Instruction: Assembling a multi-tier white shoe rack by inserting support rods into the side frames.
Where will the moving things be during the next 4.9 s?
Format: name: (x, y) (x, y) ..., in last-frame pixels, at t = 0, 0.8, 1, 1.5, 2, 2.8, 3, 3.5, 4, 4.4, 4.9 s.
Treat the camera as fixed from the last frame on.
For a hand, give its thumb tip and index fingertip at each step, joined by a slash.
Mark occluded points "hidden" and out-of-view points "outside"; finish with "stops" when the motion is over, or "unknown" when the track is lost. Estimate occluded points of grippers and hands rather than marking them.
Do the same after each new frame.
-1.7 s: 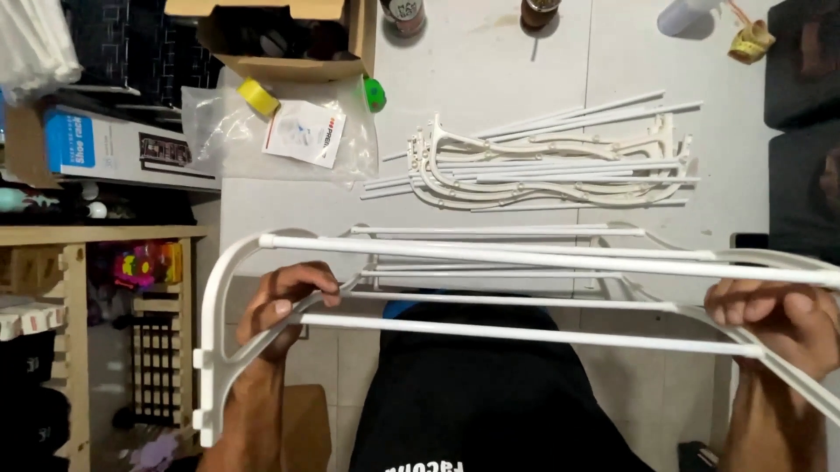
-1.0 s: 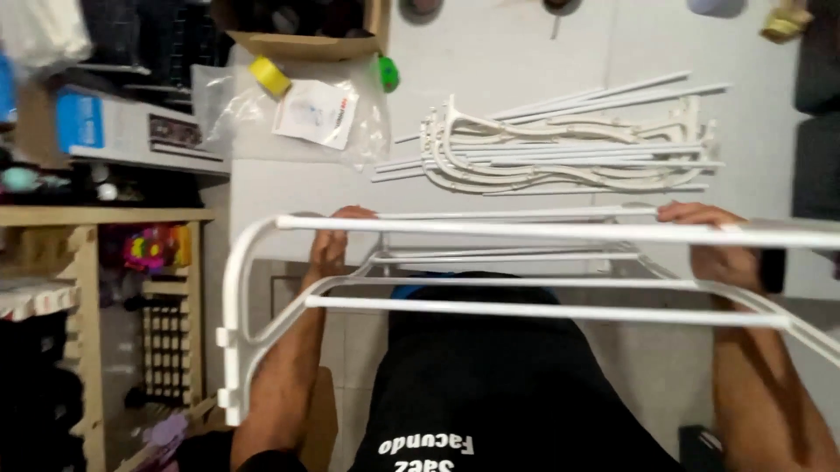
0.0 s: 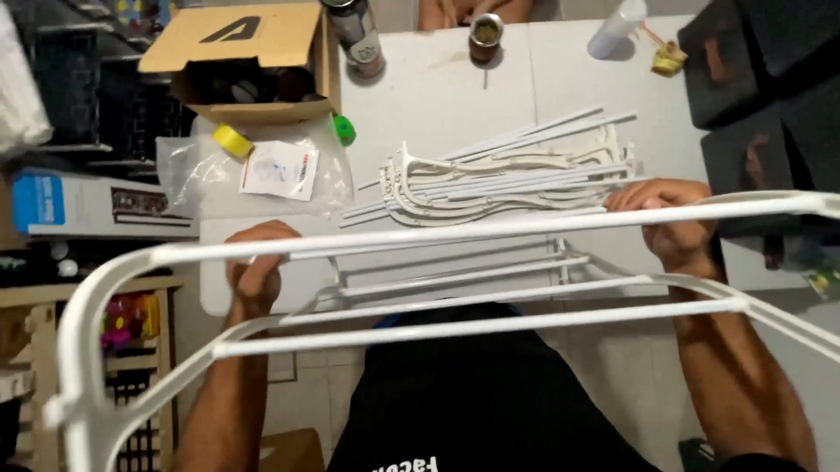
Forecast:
assembled white shoe rack section: (466, 269) (463, 235) (459, 194) (466, 173) (474, 165) (456, 185) (450, 204) (458, 177) (463, 135) (475, 113) (487, 121)
left hand: (279, 249)/(300, 243) (332, 242)/(340, 246) (283, 210)/(295, 225) (138, 218)/(238, 208) (204, 213)/(204, 168) (201, 369)/(273, 336) (199, 394)/(287, 348) (110, 369)/(230, 309) (258, 265)/(298, 271) (281, 265)/(309, 276) (273, 266)/(304, 275)
right hand: (647, 198)/(624, 210) (576, 204)/(568, 220) (623, 171)/(604, 184) (791, 146)/(665, 150) (728, 122)/(715, 124) (725, 253)/(652, 245) (748, 304)/(664, 287) (760, 250)/(693, 264) (804, 232)/(776, 227) (692, 207)/(654, 223) (684, 199)/(657, 212)

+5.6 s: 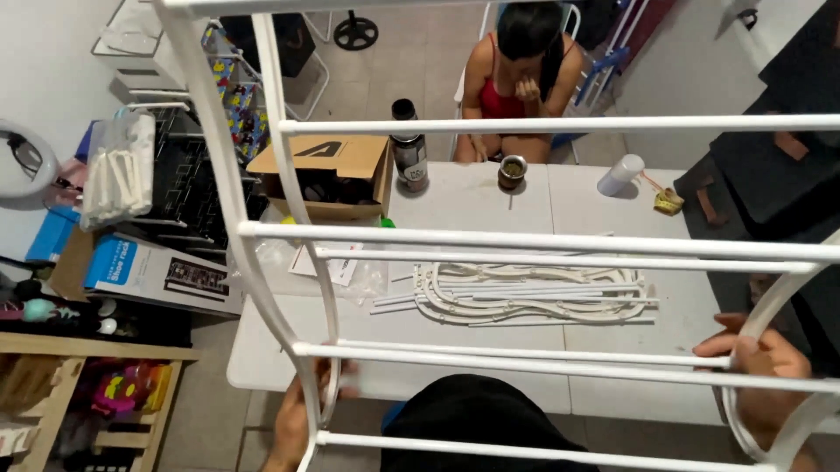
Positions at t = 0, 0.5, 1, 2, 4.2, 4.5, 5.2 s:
assembled white shoe rack section: (532, 243) (517, 209) (507, 191) (525, 173) outside outside outside
left hand: (311, 372)/(331, 350) (329, 413)/(320, 404) (269, 421)/(272, 408) (284, 338)/(308, 292) outside outside outside
right hand: (735, 333)/(717, 329) (778, 342)/(752, 333) (757, 404)/(734, 399) (763, 321)/(740, 304) outside (632, 464)/(607, 449) outside

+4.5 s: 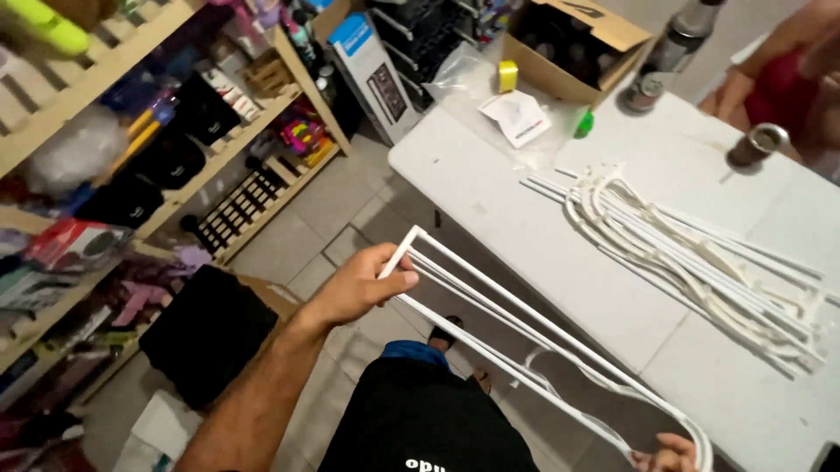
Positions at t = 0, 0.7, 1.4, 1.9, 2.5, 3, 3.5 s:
assembled white shoe rack section: (532, 347) (281, 240) (304, 145) (311, 124) (318, 110) (316, 77) (322, 86)
left hand: (415, 277)/(410, 272) (139, 281)/(147, 288) (240, 211)/(235, 218) (272, 170)/(256, 184) (286, 127)/(286, 142) (273, 72)/(293, 76) (283, 207)/(284, 223)
right hand: (667, 443)/(650, 419) (380, 201)/(384, 196) (365, 86)/(364, 87) (353, 70)/(350, 68) (349, 70)/(349, 69) (351, 53)/(360, 48) (355, 113)/(357, 108)

